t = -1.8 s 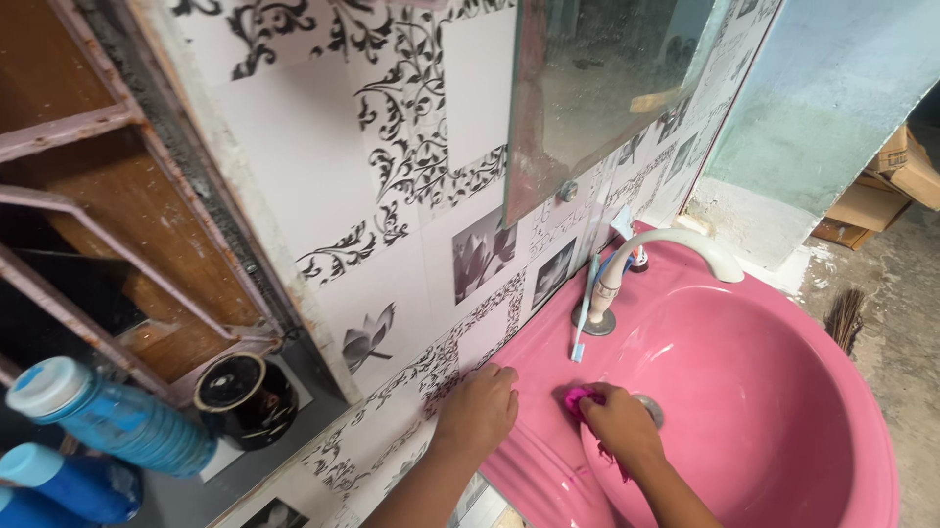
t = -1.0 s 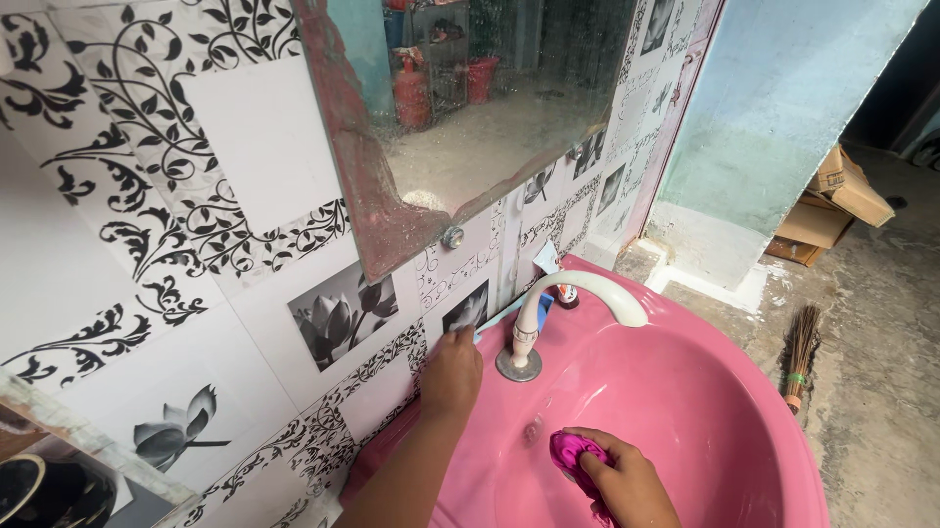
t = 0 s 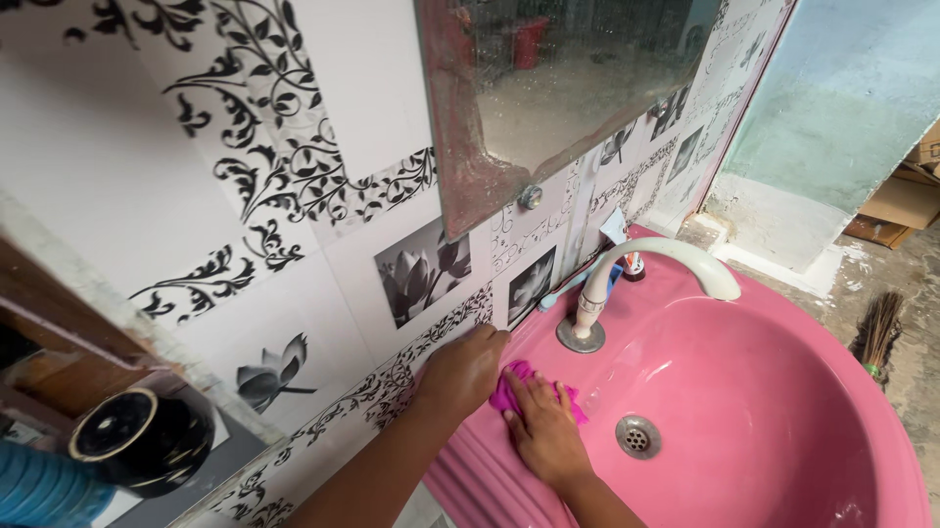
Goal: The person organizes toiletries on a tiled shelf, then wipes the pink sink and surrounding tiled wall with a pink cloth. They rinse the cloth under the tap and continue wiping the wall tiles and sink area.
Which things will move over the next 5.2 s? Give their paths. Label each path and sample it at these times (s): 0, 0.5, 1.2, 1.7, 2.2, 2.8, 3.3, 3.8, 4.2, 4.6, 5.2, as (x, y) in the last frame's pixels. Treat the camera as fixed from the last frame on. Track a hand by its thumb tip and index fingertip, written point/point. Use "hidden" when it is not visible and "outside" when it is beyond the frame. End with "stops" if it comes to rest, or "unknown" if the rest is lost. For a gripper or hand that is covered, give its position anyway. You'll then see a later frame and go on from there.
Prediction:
magenta cloth: (532, 393) (584, 486) (532, 518) (729, 522) (688, 488) stops
white and orange cream tube: (624, 245) (624, 245) (624, 245) (624, 245) (624, 245) (629, 244) (697, 258) (740, 298) (799, 382) (843, 515) outside
left hand: (489, 355)/(497, 345) (421, 417)/(435, 399) (393, 440)/(409, 417) (472, 407)/(488, 387) (629, 325)/(640, 292) (630, 327)/(633, 286) (645, 335)/(648, 291) (693, 372)/(688, 330) (771, 422)/(737, 374) outside unknown
right hand: (506, 413)/(511, 373) (590, 491)/(550, 478) outside outside (680, 301)/(660, 274) (634, 294)/(611, 265) (705, 290)/(693, 258) (760, 340)/(741, 306) (792, 448)/(791, 410) outside unknown

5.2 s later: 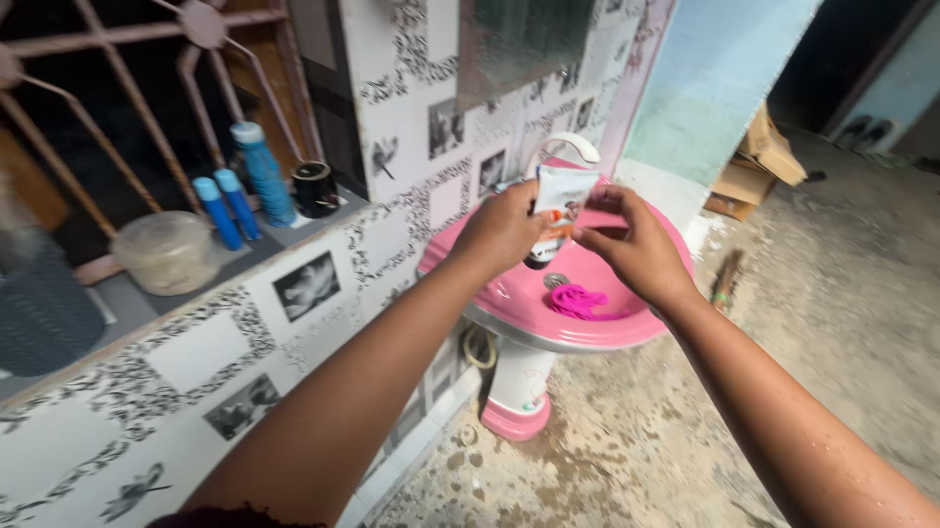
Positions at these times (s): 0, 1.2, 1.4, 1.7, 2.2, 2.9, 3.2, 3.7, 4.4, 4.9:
white and orange cream tube: (557, 213) (81, 338) (9, 382) outside outside outside outside outside stops
left hand: (550, 221)/(542, 203) (20, 405)/outside outside outside outside outside outside outside (318, 334)/(310, 338) (449, 288)/(448, 275)
right hand: (581, 233)/(592, 202) (83, 363)/(98, 339) (4, 415)/(34, 388) outside outside outside outside outside (391, 351)/(386, 335) (596, 323)/(596, 315)

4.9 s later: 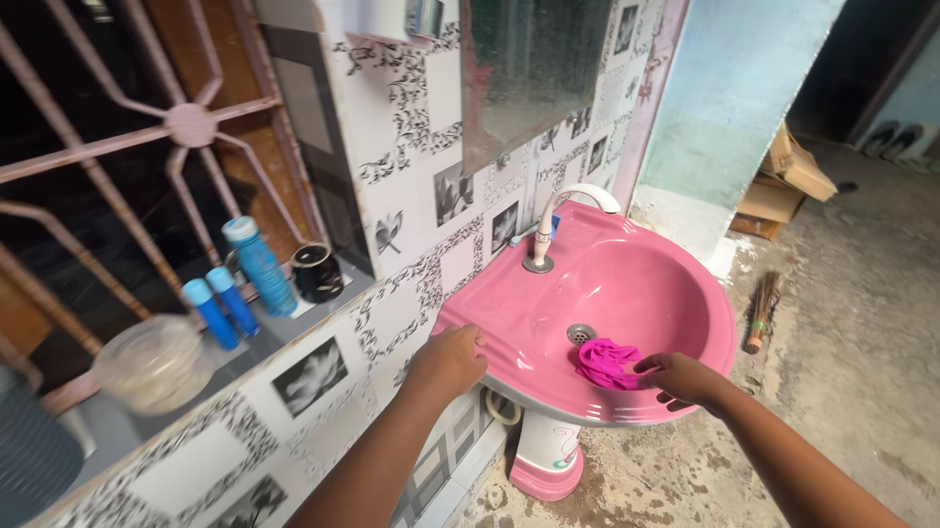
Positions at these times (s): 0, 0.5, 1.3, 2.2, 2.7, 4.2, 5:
magenta cloth: (608, 364) (608, 360) (538, 277) (390, 298) (378, 298) (391, 301) (402, 325)
left hand: (477, 359)/(474, 342) (480, 320)/(484, 306) (497, 318)/(487, 294) (336, 393)/(341, 362) (333, 388)/(332, 353) (332, 397)/(323, 378) (350, 407)/(334, 391)
right hand: (638, 381)/(637, 370) (606, 390)/(610, 361) (551, 274)/(546, 277) (385, 301)/(396, 282) (349, 321)/(368, 294) (364, 332)/(366, 304) (380, 340)/(393, 312)

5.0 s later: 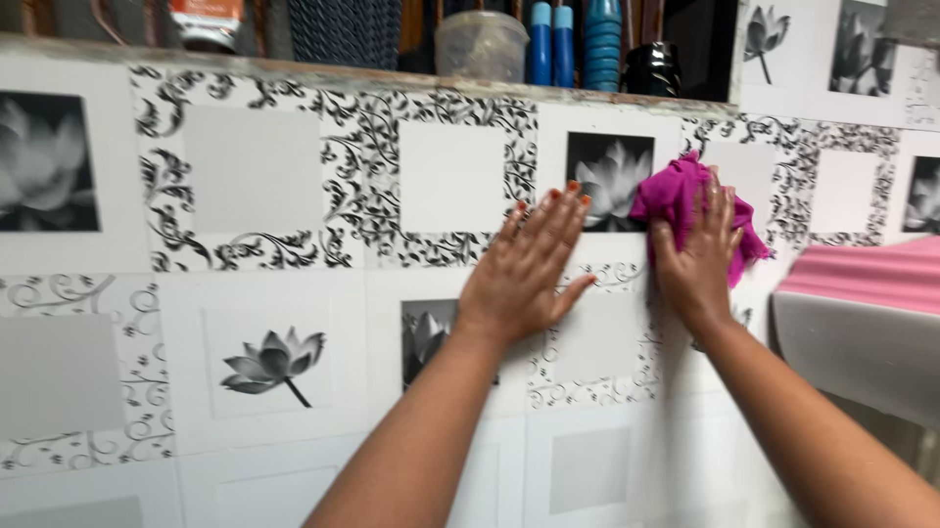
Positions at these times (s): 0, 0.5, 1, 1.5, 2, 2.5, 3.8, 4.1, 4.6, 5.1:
magenta cloth: (696, 213) (619, 329) (533, 136) (696, 174) (563, 163) (389, 198) outside (42, 135) (9, 249) (329, 195)
left hand: (590, 275)/(583, 202) (418, 250)/(407, 173) (402, 244)/(387, 167) (395, 242)/(385, 166) (400, 241)/(383, 159) (120, 228)/(40, 129) outside outside outside outside
right hand: (656, 219)/(691, 170) (579, 357)/(587, 306) (478, 145)/(527, 93) (661, 175)/(705, 136) (512, 165)/(565, 127) (347, 251)/(332, 194) outside outside outside (252, 199)/(307, 134)

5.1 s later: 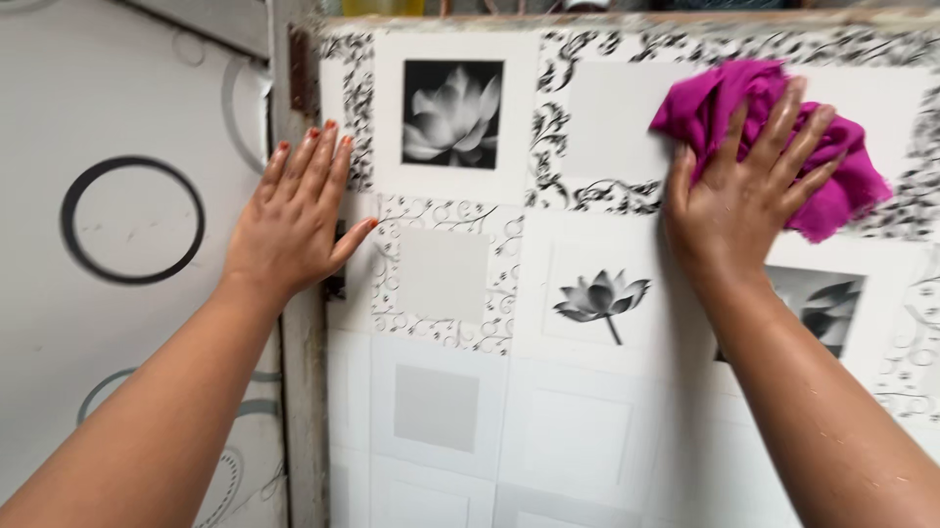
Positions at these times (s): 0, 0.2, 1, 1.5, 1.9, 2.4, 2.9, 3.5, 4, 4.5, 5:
magenta cloth: (767, 142) (629, 126) (546, 173) (507, 192) (560, 327) (721, 309) outside outside outside outside outside
left hand: (375, 222)/(345, 137) (380, 227)/(348, 146) (385, 243)/(366, 165) (458, 141)/(431, 44) (495, 186)/(465, 102) (644, 212)/(626, 129) (711, 228)/(703, 146) (719, 229)/(709, 147) (715, 233)/(707, 153) (720, 235)/(716, 153) (707, 231)/(703, 153)
right hand: (682, 146)/(755, 80) (544, 144)/(588, 77) (513, 222)/(526, 149) (460, 250)/(452, 194) (543, 364)/(530, 333) (655, 323)/(700, 265) outside (873, 227)/outside outside outside outside

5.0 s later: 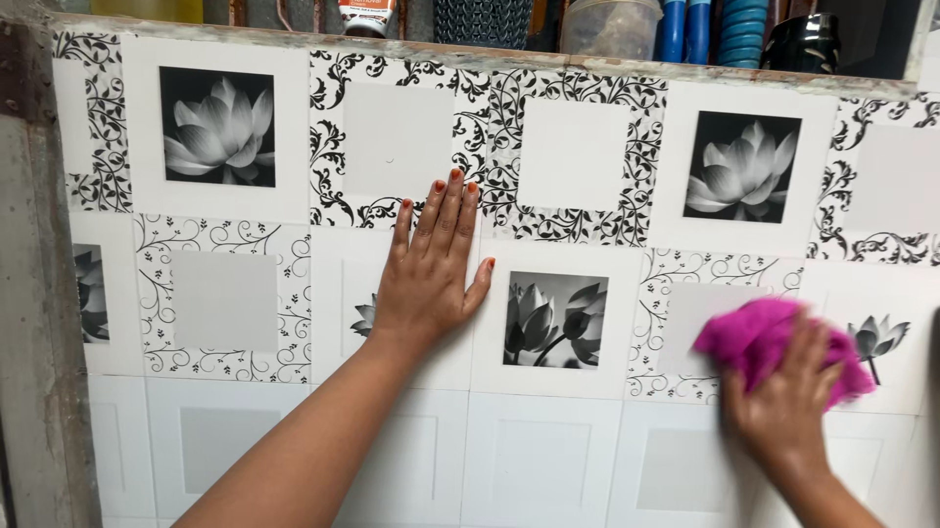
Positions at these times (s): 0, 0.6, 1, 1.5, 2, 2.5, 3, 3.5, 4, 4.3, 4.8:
magenta cloth: (781, 348) (529, 416) (616, 322) (455, 294) (519, 347) (218, 212) outside (377, 344) (363, 477) (627, 339) (875, 509)
left hand: (486, 263)/(469, 191) (462, 297)/(458, 228) (376, 321)/(374, 261) (346, 320)/(326, 252) (283, 349)/(296, 292) (64, 280)/(37, 205) (164, 404)/(145, 334) (181, 407)/(146, 332) (250, 397)/(209, 320) (464, 377)/(447, 302) (551, 362)/(546, 295)
right hand: (722, 367)/(760, 338) (503, 469)/(501, 433) (568, 361)/(581, 314) (407, 339)/(410, 291) (473, 396)/(475, 345) (140, 263)/(136, 198) outside (318, 385)/(323, 339) outside/(314, 483) (577, 364)/(594, 319) (845, 461)/(904, 518)

